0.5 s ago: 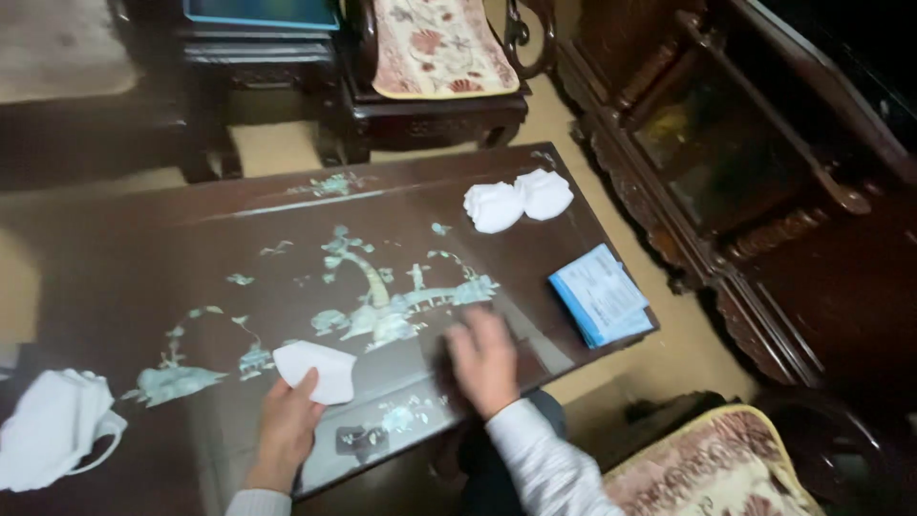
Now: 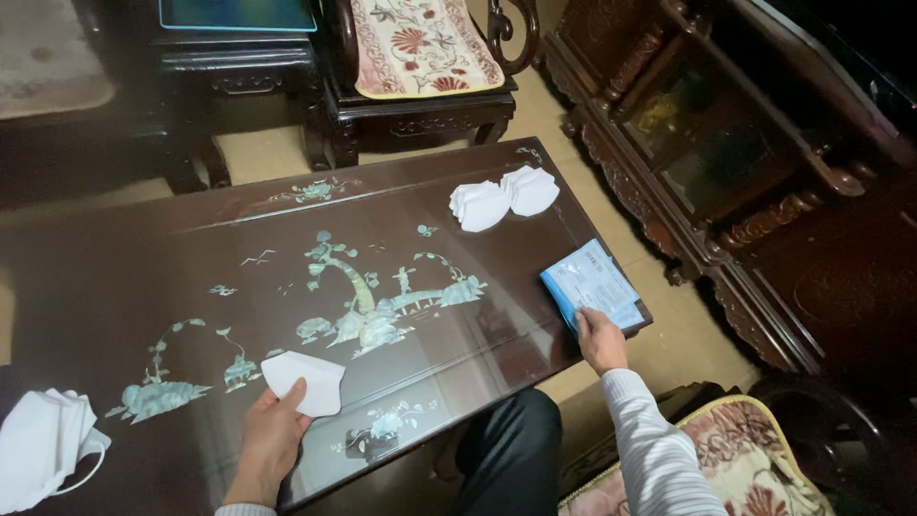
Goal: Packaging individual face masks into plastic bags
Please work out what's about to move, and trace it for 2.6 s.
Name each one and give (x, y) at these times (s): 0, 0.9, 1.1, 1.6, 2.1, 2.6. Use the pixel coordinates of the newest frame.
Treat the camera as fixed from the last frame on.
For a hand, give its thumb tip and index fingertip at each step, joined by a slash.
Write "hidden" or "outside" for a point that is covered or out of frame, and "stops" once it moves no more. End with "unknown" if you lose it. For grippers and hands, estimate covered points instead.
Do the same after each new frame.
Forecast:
folded white face mask: (305, 383) (306, 382) (306, 383) (311, 380) (310, 383) (335, 385)
blue and white plastic bag: (590, 285) (590, 282) (590, 284) (549, 269) (448, 294) (378, 340)
left hand: (303, 383)/(302, 376) (303, 381)/(303, 373) (303, 382)/(301, 373) (304, 379)/(309, 371) (303, 382)/(310, 373) (324, 379)/(336, 378)
right hand: (576, 315)/(579, 310) (566, 318)/(580, 308) (570, 317)/(575, 309) (541, 292)/(539, 285) (424, 330)/(436, 308) (374, 379)/(379, 371)

